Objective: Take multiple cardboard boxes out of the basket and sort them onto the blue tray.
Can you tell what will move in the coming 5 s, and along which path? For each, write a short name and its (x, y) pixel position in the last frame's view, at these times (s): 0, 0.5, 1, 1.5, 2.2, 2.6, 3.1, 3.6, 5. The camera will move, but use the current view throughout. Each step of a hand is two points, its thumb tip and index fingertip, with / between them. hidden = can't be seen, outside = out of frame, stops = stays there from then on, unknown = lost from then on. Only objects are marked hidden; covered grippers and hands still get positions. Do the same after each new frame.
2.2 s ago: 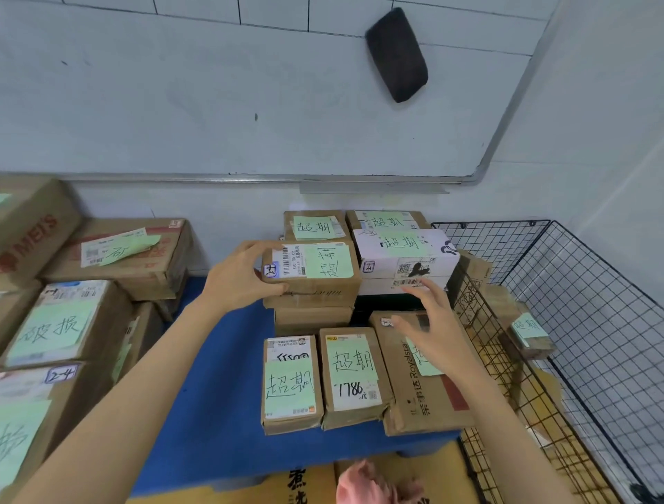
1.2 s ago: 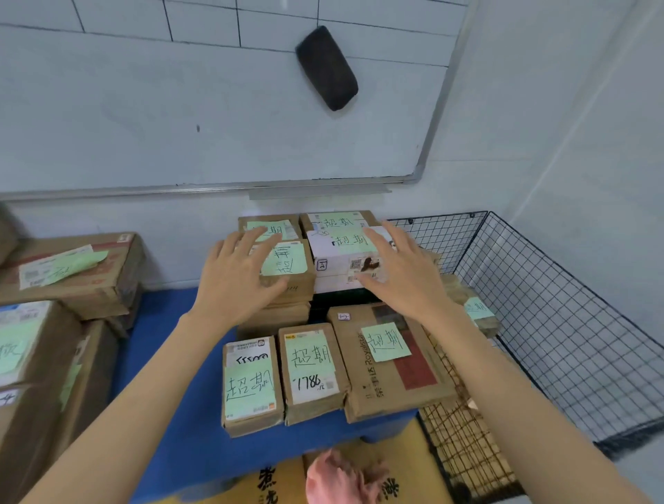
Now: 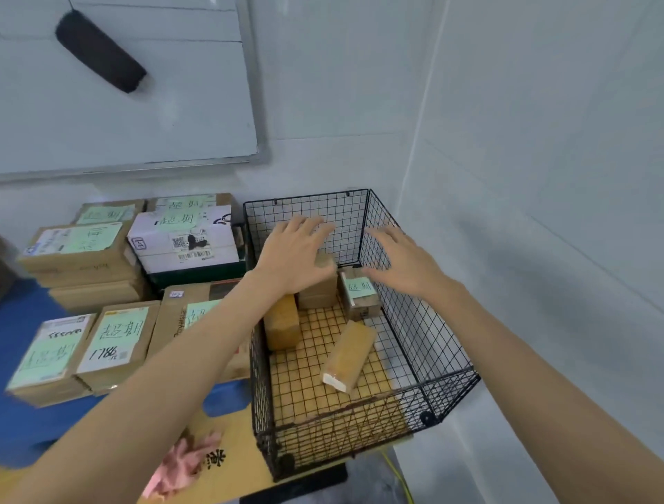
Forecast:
slim yellow-taped cardboard box: (349, 355) (349, 355) (349, 351) (352, 357) (343, 294) (340, 199) (327, 146) (334, 128) (243, 148)
left hand: (337, 259)/(332, 222) (346, 293)/(340, 266) (338, 360)/(332, 326) (334, 383)/(337, 340) (323, 321)/(329, 287) (310, 236)/(308, 203) (293, 197)/(278, 164) (293, 178)/(272, 146) (251, 215)/(183, 175)
right hand: (359, 270)/(365, 225) (361, 303)/(365, 275) (368, 338)/(364, 317) (365, 347)/(361, 324) (355, 279)/(352, 261) (350, 186)/(355, 161) (345, 118)/(361, 106) (355, 128)/(371, 87) (264, 161)/(291, 99)

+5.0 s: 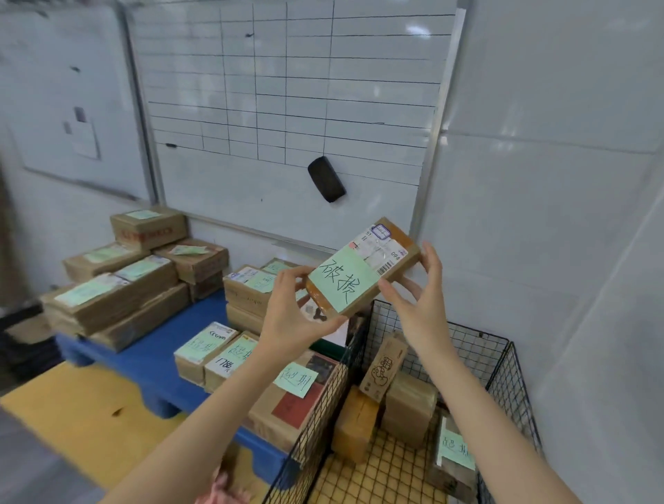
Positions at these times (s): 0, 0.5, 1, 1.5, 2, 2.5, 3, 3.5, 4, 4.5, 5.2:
slim yellow-taped cardboard box: (362, 268) (200, 244) (45, 229) (6, 233) (28, 214) (56, 228) (61, 238) (53, 235) (47, 234) hidden hidden
left hand: (348, 319)/(317, 271) (202, 304)/(165, 259) (45, 278)/(16, 242) (3, 273)/outside (16, 240)/(13, 221) (41, 244)/(46, 233) (47, 251)/(60, 241) (49, 245)/(57, 226) (74, 247)/(102, 231) (101, 334)/(155, 312) (219, 466)/(290, 417)
right hand: (378, 282)/(422, 242) (211, 275)/(243, 226) (57, 269)/(87, 221) (13, 266)/(52, 224) (42, 240)/(61, 211) (67, 244)/(88, 228) (86, 247)/(103, 236) (86, 250)/(107, 241) (102, 265)/(127, 251) (118, 360)/(164, 334) outside

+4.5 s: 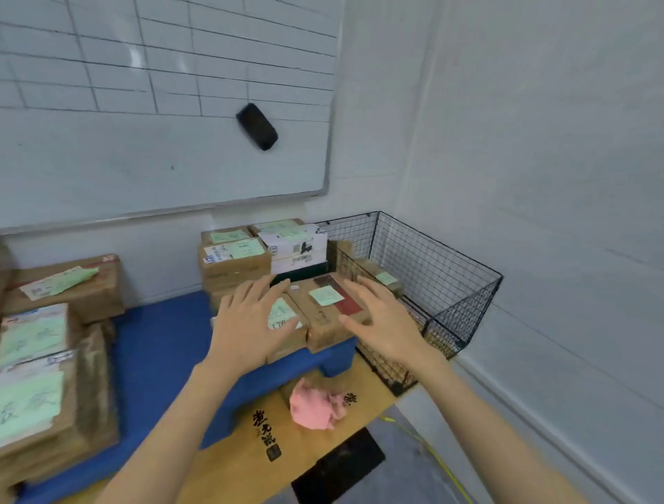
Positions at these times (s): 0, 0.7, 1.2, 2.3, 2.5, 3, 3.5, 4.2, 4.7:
flat cardboard box with cartoon print: (342, 252) (342, 252) (342, 252) (344, 257) (341, 259) (353, 246) (383, 211) (405, 191) (411, 180)
left hand: (296, 318)/(286, 287) (447, 285)/(432, 258) (426, 238)/(407, 222) (351, 245)/(340, 231) (347, 250)/(336, 237) (357, 238)/(349, 224) (389, 214)/(383, 196) (423, 196)/(404, 177) (414, 167)/(402, 155)
right hand: (340, 312)/(346, 275) (475, 292)/(481, 266) (450, 250)/(448, 229) (353, 248)/(346, 235) (350, 250)/(342, 238) (360, 239)/(353, 226) (391, 216)/(389, 199) (417, 212)/(414, 183) (426, 188)/(423, 164)

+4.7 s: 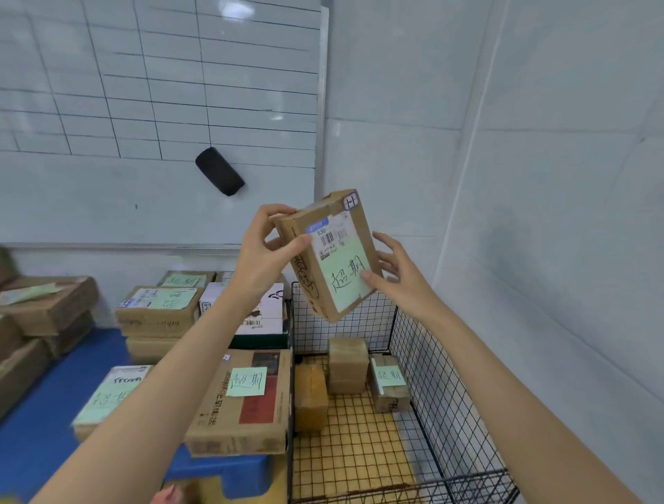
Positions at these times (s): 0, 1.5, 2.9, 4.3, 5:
flat cardboard box with cartoon print: (331, 255) (234, 250) (139, 311) (257, 355) (264, 349)
left hand: (309, 237)/(295, 217) (226, 303)/(181, 242) (114, 344)/(108, 311) (250, 374)/(243, 349) (262, 344)/(261, 303)
right hand: (357, 271)/(372, 231) (263, 276)/(273, 235) (163, 340)/(188, 294) (288, 336)/(304, 313) (311, 332)/(323, 306)

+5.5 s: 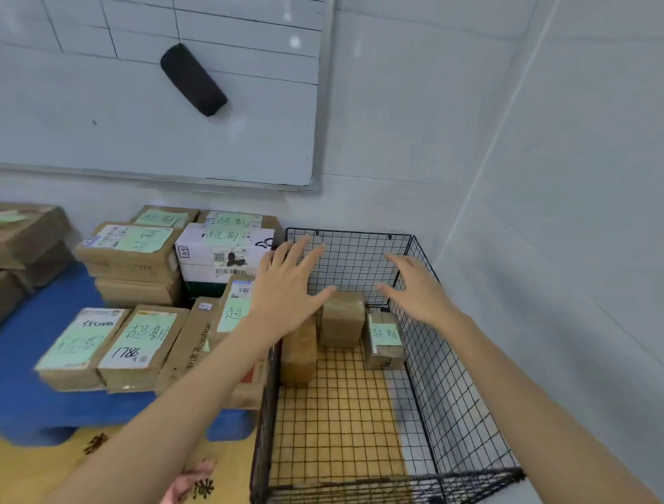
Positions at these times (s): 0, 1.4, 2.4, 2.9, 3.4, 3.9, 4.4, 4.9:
chunky taped brown cardboard box: (341, 319) (344, 314) (383, 189) (402, 154) (367, 151) (117, 123) outside outside
left hand: (336, 282)/(321, 241) (341, 313)/(328, 290) (382, 213)/(361, 192) (410, 188)/(374, 142) (367, 178)/(338, 149) (44, 164)/outside outside outside
right hand: (376, 282)/(384, 250) (356, 318)/(361, 299) (394, 225)/(415, 202) (416, 200)/(436, 152) (386, 183)/(410, 152) (108, 167)/(148, 95) outside outside

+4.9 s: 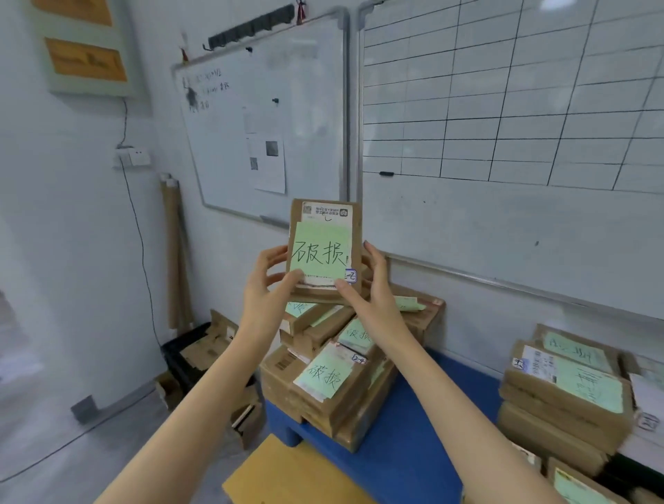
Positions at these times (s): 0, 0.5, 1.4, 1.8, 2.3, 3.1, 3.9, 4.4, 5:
chunky taped brown cardboard box: (324, 250) (362, 252) (399, 295) (400, 295) (403, 292) (403, 292) hidden hidden hidden
left hand: (299, 268)/(290, 247) (340, 253)/(338, 239) (348, 266)/(352, 252) (347, 265)/(353, 249) (359, 266)/(368, 248) (644, 442)/outside unknown
right hand: (334, 279)/(360, 242) (369, 261)/(386, 240) (390, 280)/(412, 285) (385, 300)/(403, 278) (402, 292)/(421, 276) outside unknown

